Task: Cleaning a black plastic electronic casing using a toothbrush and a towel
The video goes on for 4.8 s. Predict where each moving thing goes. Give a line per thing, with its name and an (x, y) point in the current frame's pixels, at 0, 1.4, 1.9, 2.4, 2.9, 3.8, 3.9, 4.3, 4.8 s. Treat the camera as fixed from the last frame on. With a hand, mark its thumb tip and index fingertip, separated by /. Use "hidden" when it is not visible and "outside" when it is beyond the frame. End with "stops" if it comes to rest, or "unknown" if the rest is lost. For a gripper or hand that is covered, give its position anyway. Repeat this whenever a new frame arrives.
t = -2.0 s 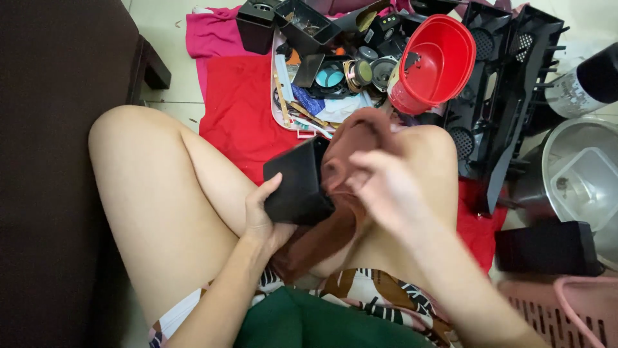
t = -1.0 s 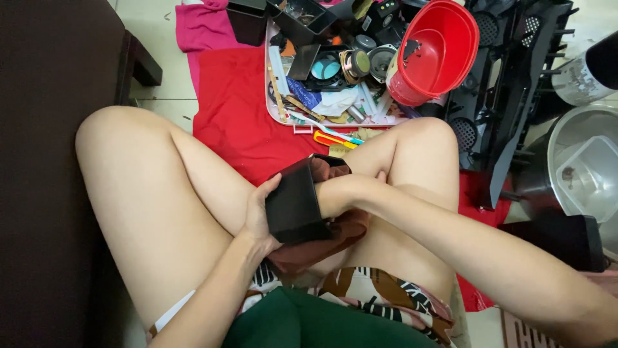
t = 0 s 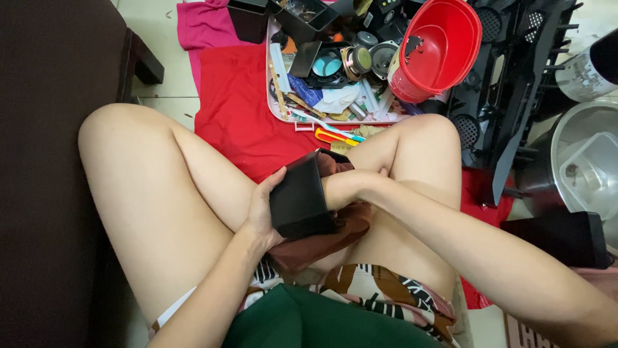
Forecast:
black plastic speaker casing: (301, 196) (302, 198) (295, 188) (320, 201) (322, 194) (349, 182) (350, 178) (291, 130) (300, 142)
brown towel: (331, 234) (334, 238) (328, 215) (324, 250) (363, 204) (336, 231) (332, 232) (447, 191) (434, 192)
left hand: (287, 162)/(301, 178) (283, 164)/(303, 179) (277, 152)/(300, 165) (303, 162)/(326, 180) (301, 153)/(331, 172) (314, 153)/(334, 162) (318, 153)/(332, 161) (257, 123)/(279, 120) (294, 137)/(269, 131)
right hand: (340, 204)/(326, 209) (374, 188)/(322, 173) (348, 147)/(312, 158) (323, 191)/(325, 187) (368, 165)/(379, 153) (380, 172)/(377, 168) (373, 169)/(374, 161) (561, 213)/(545, 203) (478, 216)/(495, 190)

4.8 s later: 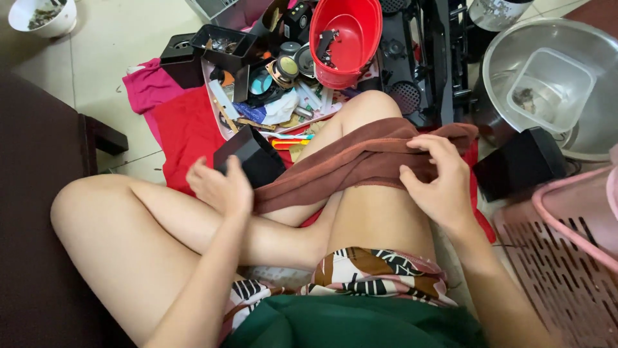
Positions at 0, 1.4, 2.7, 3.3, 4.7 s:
black plastic speaker casing: (251, 158) (251, 158) (251, 158) (244, 157) (254, 172)
brown towel: (362, 162) (355, 177) (345, 206) (338, 215) (348, 209)
small yellowish sandpaper piece: (298, 153) (298, 153) (298, 153) (298, 153) (269, 197)
left hand: (236, 158)/(213, 160) (313, 190)/(310, 192) (316, 239)/(309, 230) (266, 164)/(221, 146) (225, 192)/(232, 152)
right hand: (406, 170)/(409, 143) (332, 213)/(339, 193) (342, 148)/(349, 117) (331, 157)/(337, 127) (265, 197)/(260, 193)

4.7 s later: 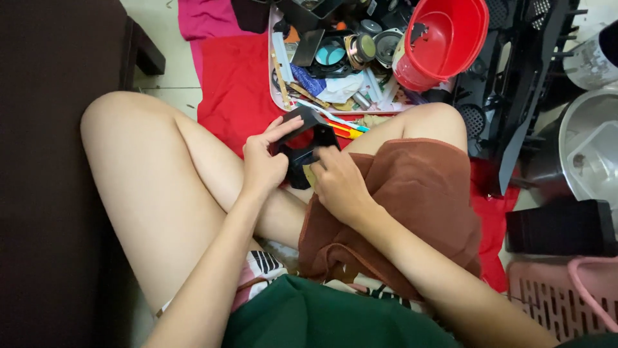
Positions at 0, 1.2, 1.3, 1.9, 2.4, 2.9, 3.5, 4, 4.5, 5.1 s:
left hand: (280, 158)/(303, 119) (280, 162)/(264, 130) stops
right hand: (317, 175)/(312, 169) (306, 198)/(301, 167) (303, 196)/(301, 165) (299, 189)/(300, 175) (302, 191)/(298, 164) (302, 189)/(299, 170) (300, 188)/(301, 171) (298, 188)/(303, 172) (297, 187)/(300, 170) (298, 186)/(302, 178)

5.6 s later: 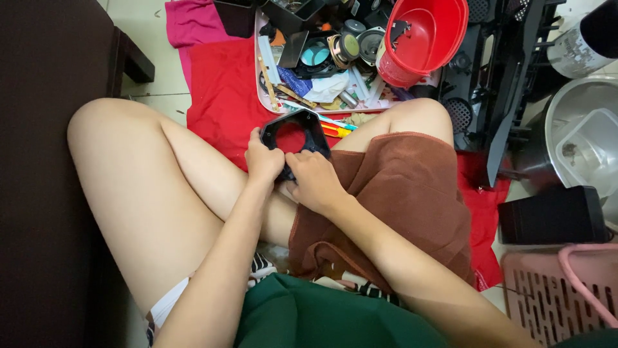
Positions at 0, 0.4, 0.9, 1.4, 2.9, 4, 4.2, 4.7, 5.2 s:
small yellowish sandpaper piece: hidden hidden (303, 158) (302, 159) hidden (294, 189) (295, 186) (297, 185) (294, 191)
left hand: (271, 154)/(259, 129) (277, 152)/(260, 129) (271, 154)/(259, 129) (271, 154)/(260, 129) (266, 100)/(281, 115) (268, 126)/(267, 132) stops
right hand: (291, 183)/(292, 169) (290, 185)/(286, 154) (289, 187)/(290, 161) (288, 185)/(288, 156) (311, 190)/(302, 178) (292, 202)/(286, 182) (297, 200)/(290, 180) stops

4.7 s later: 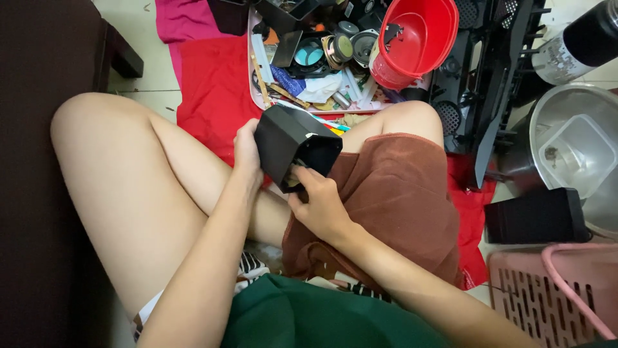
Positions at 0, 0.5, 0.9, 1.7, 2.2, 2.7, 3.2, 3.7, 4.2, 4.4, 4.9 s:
right hand: (292, 193)/(287, 174) (292, 194)/(284, 177) (292, 193)/(286, 179) (292, 194)/(285, 181) (293, 195)/(287, 177) (291, 194)/(285, 172) (288, 193)/(285, 169) (280, 201)/(284, 173) (280, 201)/(282, 175) (282, 199)/(282, 174) (284, 197)/(283, 174)

